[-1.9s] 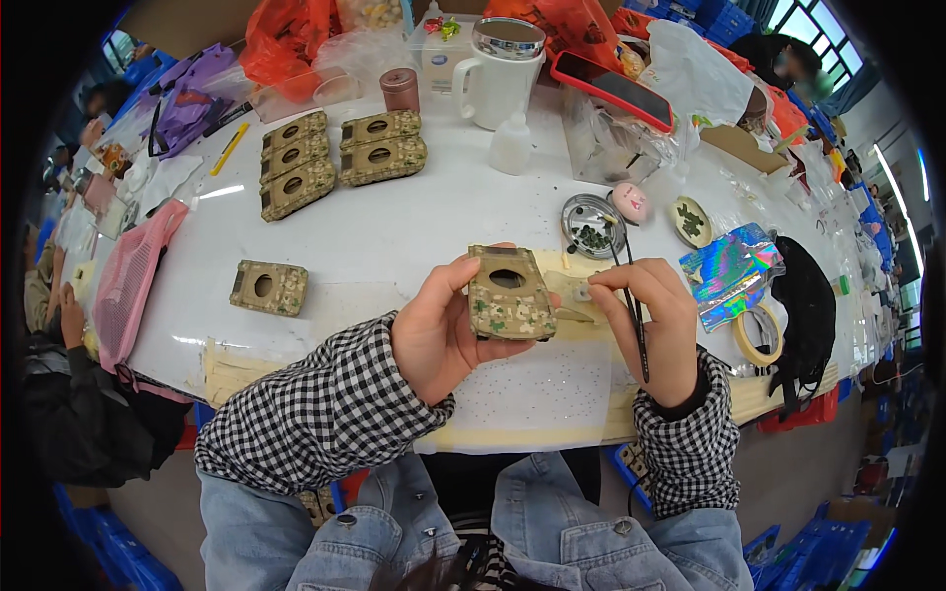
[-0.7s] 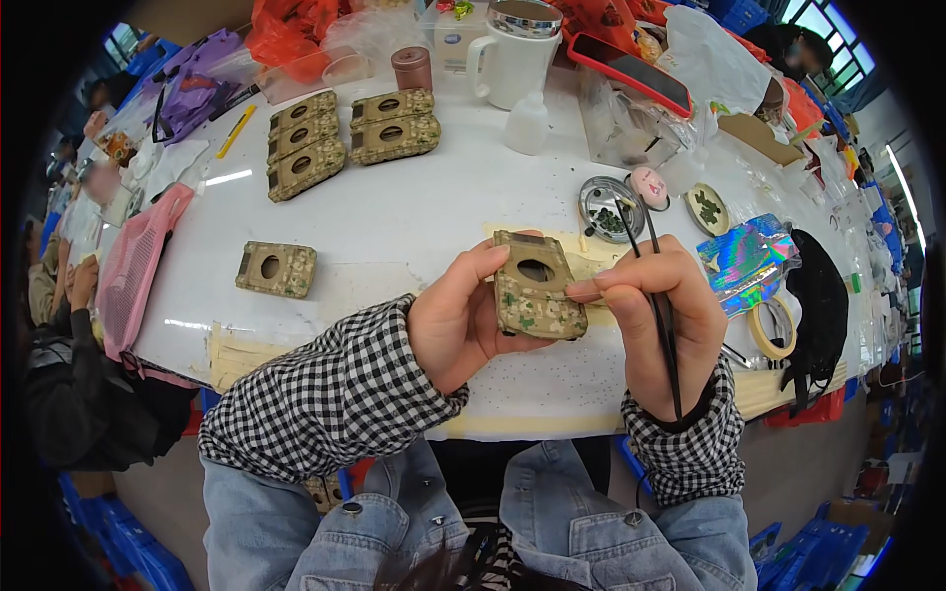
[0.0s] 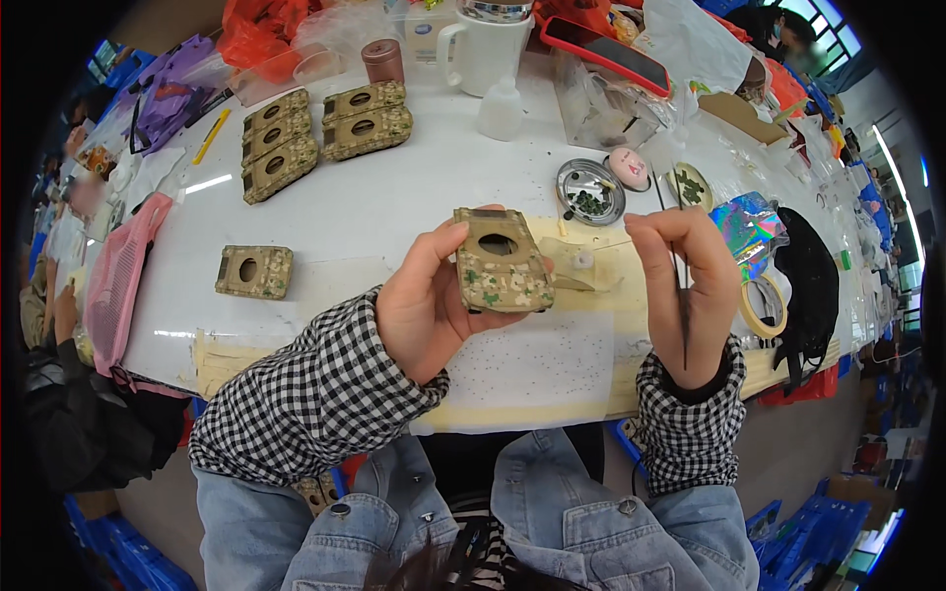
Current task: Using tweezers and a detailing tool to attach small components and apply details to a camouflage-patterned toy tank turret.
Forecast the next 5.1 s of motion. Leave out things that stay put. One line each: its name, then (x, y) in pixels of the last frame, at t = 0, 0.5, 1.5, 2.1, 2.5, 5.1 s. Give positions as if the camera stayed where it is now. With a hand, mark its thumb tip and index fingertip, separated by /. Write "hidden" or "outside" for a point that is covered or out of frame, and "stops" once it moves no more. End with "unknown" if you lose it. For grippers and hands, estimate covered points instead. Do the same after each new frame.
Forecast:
black tweezers: (677, 275) (673, 282) (645, 321) (644, 321) hidden (644, 320)
thin wooden applicator stick: (615, 244) (594, 250) stops
right hand: (638, 232)/(644, 232) (634, 255)/(645, 212) (614, 326)/(616, 325) (614, 326)/(614, 329) unknown

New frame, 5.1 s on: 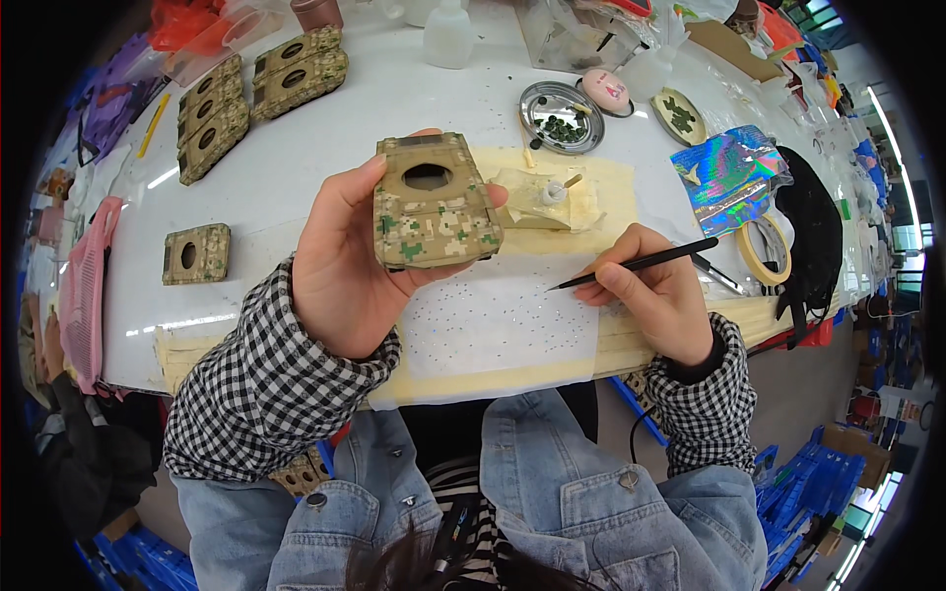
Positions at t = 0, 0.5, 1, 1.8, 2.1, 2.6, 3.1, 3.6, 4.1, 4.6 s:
camouflage toy tank hull: (433, 201) (432, 202) (433, 201) (435, 199) (441, 204) (457, 206) stops
black tweezers: (636, 264) (633, 266) (635, 265) (636, 267) (704, 251) (642, 196) (637, 201) stops
left hand: (370, 157)/(449, 136) (371, 158)/(450, 135) (369, 155)/(450, 136) (372, 156)/(450, 136) (378, 161)/(456, 143) (392, 164)/(465, 155) stops
right hand: (602, 270)/(602, 273) (600, 272)/(600, 275) (602, 270)/(602, 273) (605, 272)/(605, 275) (673, 247)/(670, 238) (568, 212)/(578, 198) (555, 219)/(572, 200) (557, 218)/(571, 200) (556, 219)/(571, 200) (555, 218)/(554, 193)

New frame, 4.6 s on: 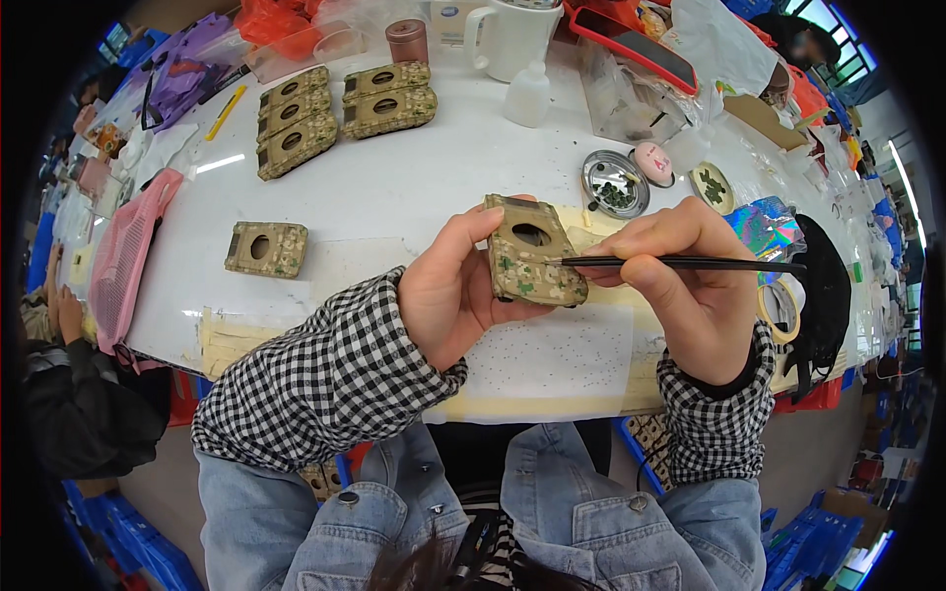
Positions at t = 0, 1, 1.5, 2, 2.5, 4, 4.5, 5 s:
right hand: (621, 272)/(620, 253) (623, 272)/(621, 251) (628, 267)/(629, 253) (635, 252)/(631, 248) (632, 263)/(632, 251) (612, 283)/(617, 261) (611, 284)/(616, 261) unknown

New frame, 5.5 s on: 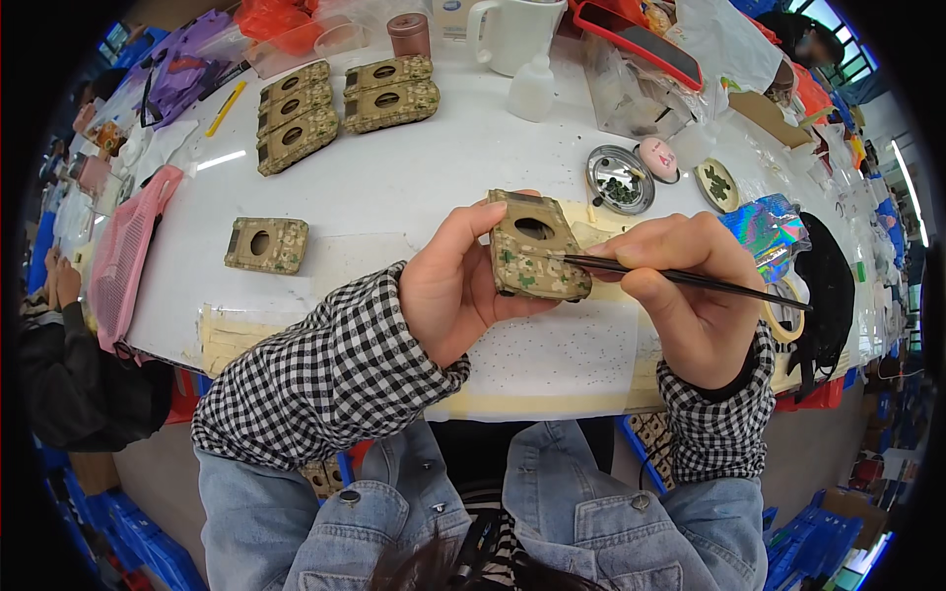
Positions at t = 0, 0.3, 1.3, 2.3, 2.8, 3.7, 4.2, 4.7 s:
black tweezers: (678, 275) (678, 272) (678, 264) (679, 265) (679, 266) (680, 266) (679, 266) (743, 279)
right hand: (619, 279)/(624, 257) (622, 275)/(624, 254) (625, 269)/(625, 252) (623, 270)/(622, 252) (631, 270)/(633, 255) (626, 271)/(624, 253) (629, 272)/(626, 251) (706, 248)/(704, 231)

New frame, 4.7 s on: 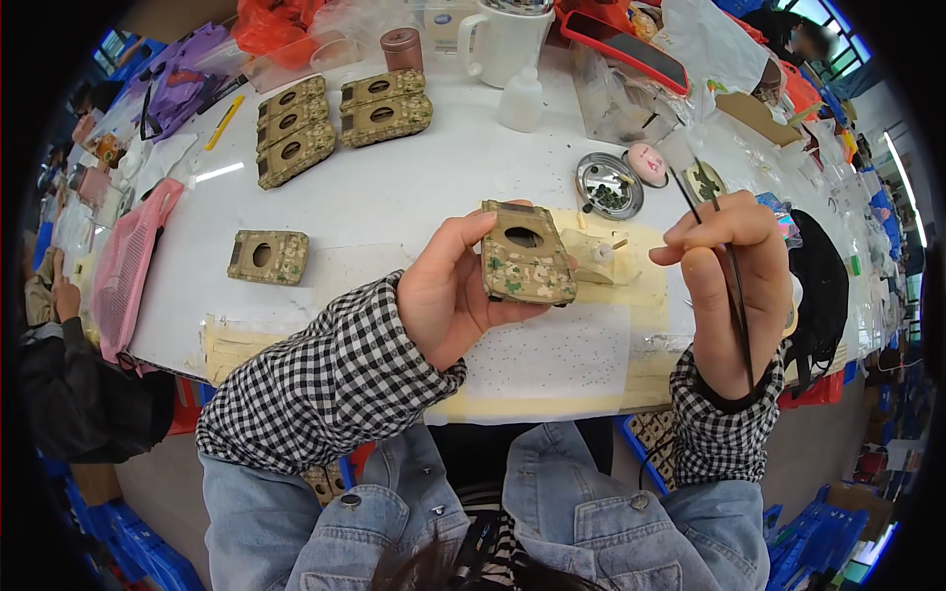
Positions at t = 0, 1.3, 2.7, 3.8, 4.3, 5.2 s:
camouflage toy tank hull: (526, 253) (522, 253) (527, 263) (507, 254) stops
black tweezers: (727, 276) (735, 288) (687, 275) (694, 347) (686, 348) (684, 347)
thin wooden applicator stick: (616, 247) (655, 236) (624, 245) (585, 225) stops
left hand: (482, 213)/(538, 213) (485, 212)/(542, 226) (488, 220)/(551, 226) (465, 207)/(539, 212) stops
right hand: (690, 248)/(688, 232) (687, 248)/(691, 233) (647, 234)/(639, 230) (668, 350)/(661, 333) (663, 347)/(648, 344) (663, 345)/(647, 345)

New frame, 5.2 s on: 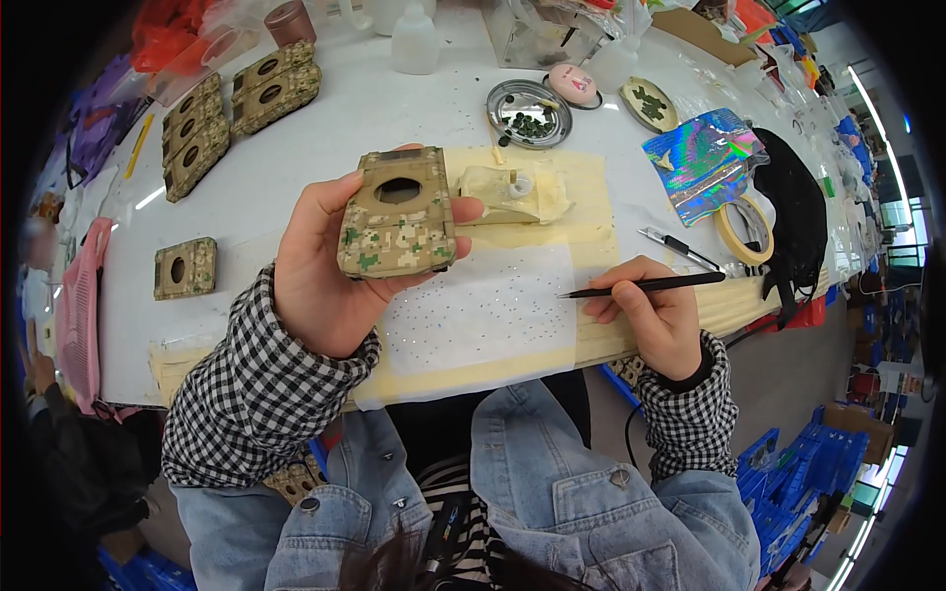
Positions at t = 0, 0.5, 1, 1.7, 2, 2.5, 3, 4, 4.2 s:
camouflage toy tank hull: (398, 211) (399, 212) (401, 211) (402, 212) (402, 213) (411, 213) (421, 214) (425, 221) (425, 221)
black tweezers: (643, 285) (642, 281) (643, 277) (643, 272) (644, 270) (675, 235) (597, 243) (612, 235) (615, 230)
left hand: (344, 169)/(432, 155) (342, 169)/(430, 154) (345, 170)/(432, 152) (353, 168)/(433, 151) (344, 169)/(433, 156) (358, 173)/(435, 160) stops

